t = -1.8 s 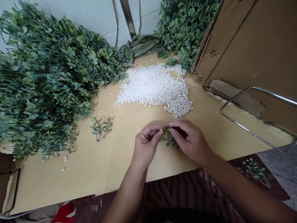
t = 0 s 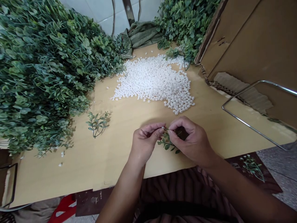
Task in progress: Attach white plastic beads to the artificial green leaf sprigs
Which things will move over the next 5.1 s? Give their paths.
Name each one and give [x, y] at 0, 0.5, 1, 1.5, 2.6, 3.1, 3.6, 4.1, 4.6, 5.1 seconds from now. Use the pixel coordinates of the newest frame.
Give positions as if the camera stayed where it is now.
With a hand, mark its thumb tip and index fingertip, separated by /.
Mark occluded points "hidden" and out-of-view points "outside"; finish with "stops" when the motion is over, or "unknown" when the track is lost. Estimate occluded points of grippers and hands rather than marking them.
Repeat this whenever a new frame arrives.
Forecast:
green artificial leaf sprig: [168, 140] [169, 140] [169, 139] [168, 140] [169, 142] [169, 142] [173, 139] [166, 135] [169, 133] [172, 136]
white plastic bead: [163, 128] [164, 129] [165, 128] [165, 129] [166, 130] [169, 126] [172, 122] [164, 122] [166, 121] hidden
left hand: [167, 130]/[165, 126] [168, 130]/[165, 126] [169, 130]/[166, 126] [169, 131]/[166, 127] [172, 132]/[167, 130] [172, 130]/[167, 129] [173, 134]/[168, 132] [168, 130]/[164, 131] [148, 104]/[150, 101] [159, 115]/[156, 113]
right hand: [172, 131]/[173, 134] [172, 131]/[174, 134] [173, 131]/[174, 134] [172, 131]/[173, 133] [170, 131]/[170, 133] [170, 130]/[169, 131] [176, 125]/[177, 126] [169, 131]/[165, 130] [172, 127]/[169, 129] [173, 126]/[171, 132]

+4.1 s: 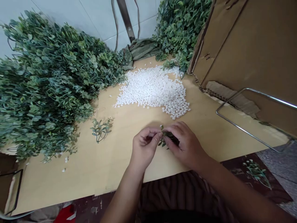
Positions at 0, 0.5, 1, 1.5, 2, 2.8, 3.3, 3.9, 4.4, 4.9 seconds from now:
green artificial leaf sprig: [164, 139] [166, 137] [169, 140] [168, 144] [168, 145] [169, 145] [169, 146] [171, 141] [172, 145] [174, 143]
white plastic bead: hidden hidden hidden [160, 129] [162, 131] [163, 131] [165, 134] [169, 127] hidden hidden
left hand: [165, 134]/[162, 135] [147, 110]/[149, 108] [156, 120]/[154, 119] [165, 131]/[163, 126] [167, 132]/[164, 130] [169, 133]/[164, 131] [170, 135]/[165, 133] [160, 132]/[160, 127] [164, 137]/[164, 135] [151, 115]/[151, 114]
right hand: [166, 135]/[163, 134] [169, 132]/[166, 134] [170, 130]/[168, 136] [171, 132]/[170, 140] [169, 134]/[168, 141] [170, 135]/[170, 142] [170, 135]/[172, 144] [172, 129]/[172, 135] [166, 142]/[165, 132] [169, 134]/[167, 138]

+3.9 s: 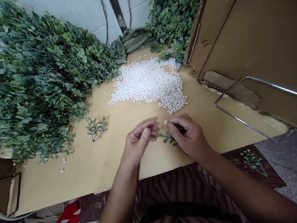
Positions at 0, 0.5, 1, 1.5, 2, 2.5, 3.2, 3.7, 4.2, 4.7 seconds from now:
green artificial leaf sprig: [169, 136] [169, 140] [172, 139] [174, 134] [176, 141] [176, 143] [174, 143] [173, 144] [174, 145] [177, 145]
left hand: [156, 128]/[157, 123] [161, 133]/[161, 130] [148, 111]/[148, 110] [146, 107]/[145, 108] [161, 130]/[158, 126] [163, 132]/[159, 128] [164, 132]/[160, 128] [163, 133]/[160, 129] [166, 133]/[162, 131] [168, 134]/[165, 131]
right hand: [169, 124]/[170, 130] [163, 138]/[161, 127] [166, 129]/[165, 133] [167, 124]/[165, 127] [166, 131]/[161, 133] [167, 132]/[165, 138] [167, 132]/[165, 137] [165, 134]/[162, 137] [166, 134]/[164, 139] [167, 132]/[165, 138]

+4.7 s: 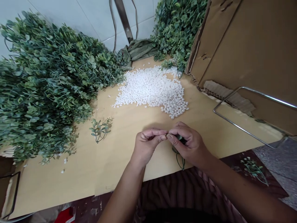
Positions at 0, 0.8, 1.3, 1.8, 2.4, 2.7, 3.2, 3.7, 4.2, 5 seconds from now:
green artificial leaf sprig: [101, 129] [101, 129] [101, 129] [131, 130] [173, 142] [178, 145] [175, 148] [166, 151] [166, 148] [167, 151]
white plastic bead: hidden hidden hidden hidden hidden hidden [155, 110] [161, 134] [158, 133] [162, 137]
left hand: [170, 136]/[167, 135] [172, 138]/[171, 137] [101, 134]/[94, 129] [137, 138]/[127, 136] [169, 148]/[164, 142] [157, 113]/[159, 111] [155, 111]/[156, 112] [165, 138]/[162, 133] [162, 135]/[160, 131] [163, 139]/[166, 135]

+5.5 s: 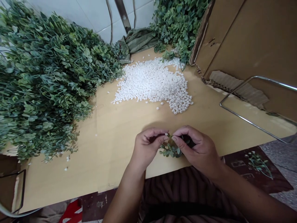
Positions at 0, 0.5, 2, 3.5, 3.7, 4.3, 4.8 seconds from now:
left hand: [170, 137]/[168, 134] [170, 138]/[168, 134] [169, 137]/[168, 134] [169, 137]/[171, 136] stops

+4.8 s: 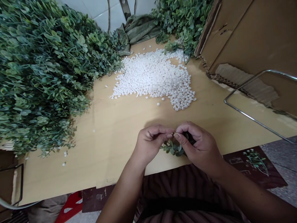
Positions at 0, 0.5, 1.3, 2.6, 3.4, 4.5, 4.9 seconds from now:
green artificial leaf sprig: [174, 146] [175, 145] [184, 143] [190, 139] [189, 138] [180, 144] [177, 141]
left hand: [172, 136]/[174, 133] [174, 134]/[176, 132] [177, 145]/[178, 131] [168, 135]/[175, 130] [176, 110]/[177, 108] [170, 136]/[167, 131] [169, 136]/[165, 131]
right hand: [177, 133]/[177, 139] [179, 132]/[178, 138] [189, 122]/[190, 125] [196, 131]/[184, 126] [191, 135]/[188, 139] [175, 137]/[172, 141] [173, 134]/[171, 139]

